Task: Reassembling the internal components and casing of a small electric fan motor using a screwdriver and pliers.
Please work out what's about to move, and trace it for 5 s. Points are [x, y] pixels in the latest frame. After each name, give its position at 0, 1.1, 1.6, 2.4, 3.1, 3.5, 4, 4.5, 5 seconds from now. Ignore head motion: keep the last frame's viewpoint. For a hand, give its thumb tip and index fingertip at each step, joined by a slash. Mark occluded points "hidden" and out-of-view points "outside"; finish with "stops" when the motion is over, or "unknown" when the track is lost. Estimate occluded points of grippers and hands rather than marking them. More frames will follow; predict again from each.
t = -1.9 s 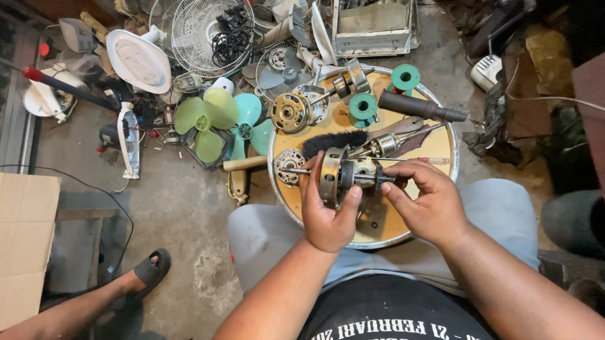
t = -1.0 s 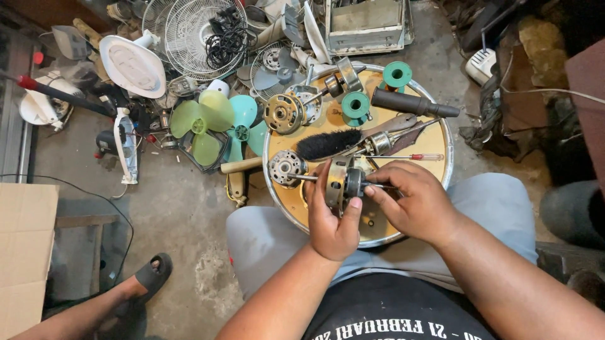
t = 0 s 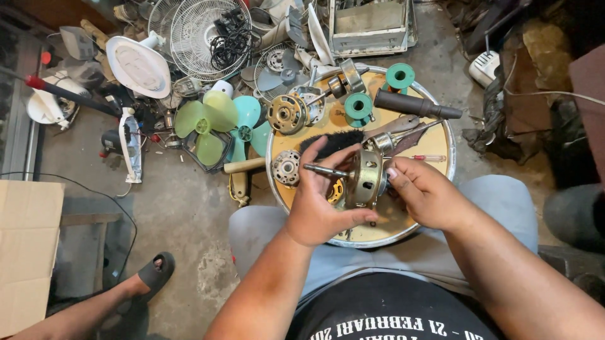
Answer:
motor end casing with rotor and shaft: [366, 179] [353, 183] [358, 187] [362, 191] [335, 170] [330, 168] [330, 171] [335, 170] [335, 180]
dark reddish sandpaper piece: [409, 140] [409, 140] [409, 140] [409, 140] [409, 140] [409, 140] [409, 140] [398, 144] [396, 146]
thin screwdriver with clear red handle: [413, 158] [413, 158] [413, 158] [413, 158] [413, 158] [413, 158] [413, 158] [413, 158] [361, 150]
left hand: [379, 225]/[326, 140] [331, 199]/[330, 190] [327, 207]/[327, 199] [331, 202]/[334, 200] [317, 188]/[317, 188] [317, 185]/[321, 184] [315, 190]/[320, 186] [321, 189]/[322, 188] [320, 194]/[322, 194]
right hand: [389, 167]/[388, 190] [389, 159]/[399, 184] [385, 195]/[380, 164] [380, 205]/[381, 187] [396, 172]/[395, 152] [378, 177]/[379, 158] [405, 164]/[405, 150] [405, 157]/[407, 138] [402, 163]/[411, 154]

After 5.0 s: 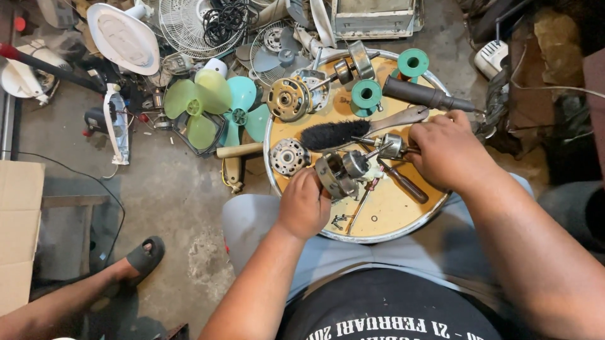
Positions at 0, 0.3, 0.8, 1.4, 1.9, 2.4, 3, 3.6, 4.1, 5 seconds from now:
motor end casing with rotor and shaft: [339, 173] [339, 170] [347, 177] [352, 175] [352, 175] [352, 167] [350, 168] [351, 169] [353, 165] [354, 162]
dark reddish sandpaper piece: [412, 141] [411, 142] [387, 158] [371, 151] [376, 144] [391, 129] [389, 131] [391, 134] [390, 127] [407, 117]
left hand: [323, 187]/[325, 187] [325, 185]/[329, 183] [331, 192]/[327, 189] [333, 198]/[330, 192] [333, 197]/[328, 193] [335, 189]/[327, 186] [340, 186]/[330, 191] [340, 184]/[331, 194] [346, 182]/[329, 181] [341, 182]/[329, 185]
right hand: [409, 157]/[418, 148] [407, 158]/[411, 122] [400, 166]/[409, 157] [389, 159]/[384, 153] [397, 149]/[393, 145] [403, 138]/[398, 131] [395, 142]/[385, 128] [392, 150]/[384, 135] [391, 139]/[385, 122] [403, 137]/[399, 119]

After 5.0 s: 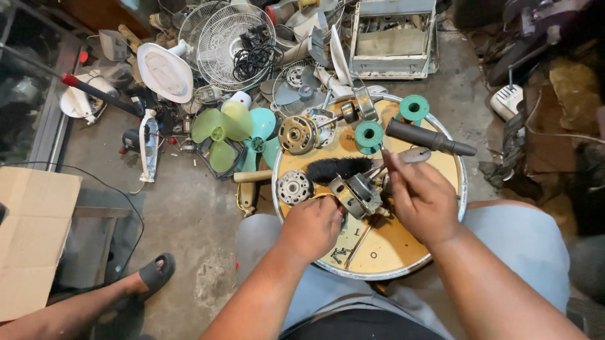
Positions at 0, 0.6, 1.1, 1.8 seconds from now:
motor end casing with rotor and shaft: [354, 195] [354, 194] [339, 183] [356, 195]
dark reddish sandpaper piece: [388, 160] [391, 158] [371, 179] [389, 196]
left hand: [339, 213]/[329, 215] [337, 211]/[328, 213] [331, 201]/[325, 208] [353, 205]/[350, 183]
right hand: [397, 175]/[391, 158] [396, 177]/[390, 154] [376, 196]/[368, 188] [372, 201]/[371, 196]

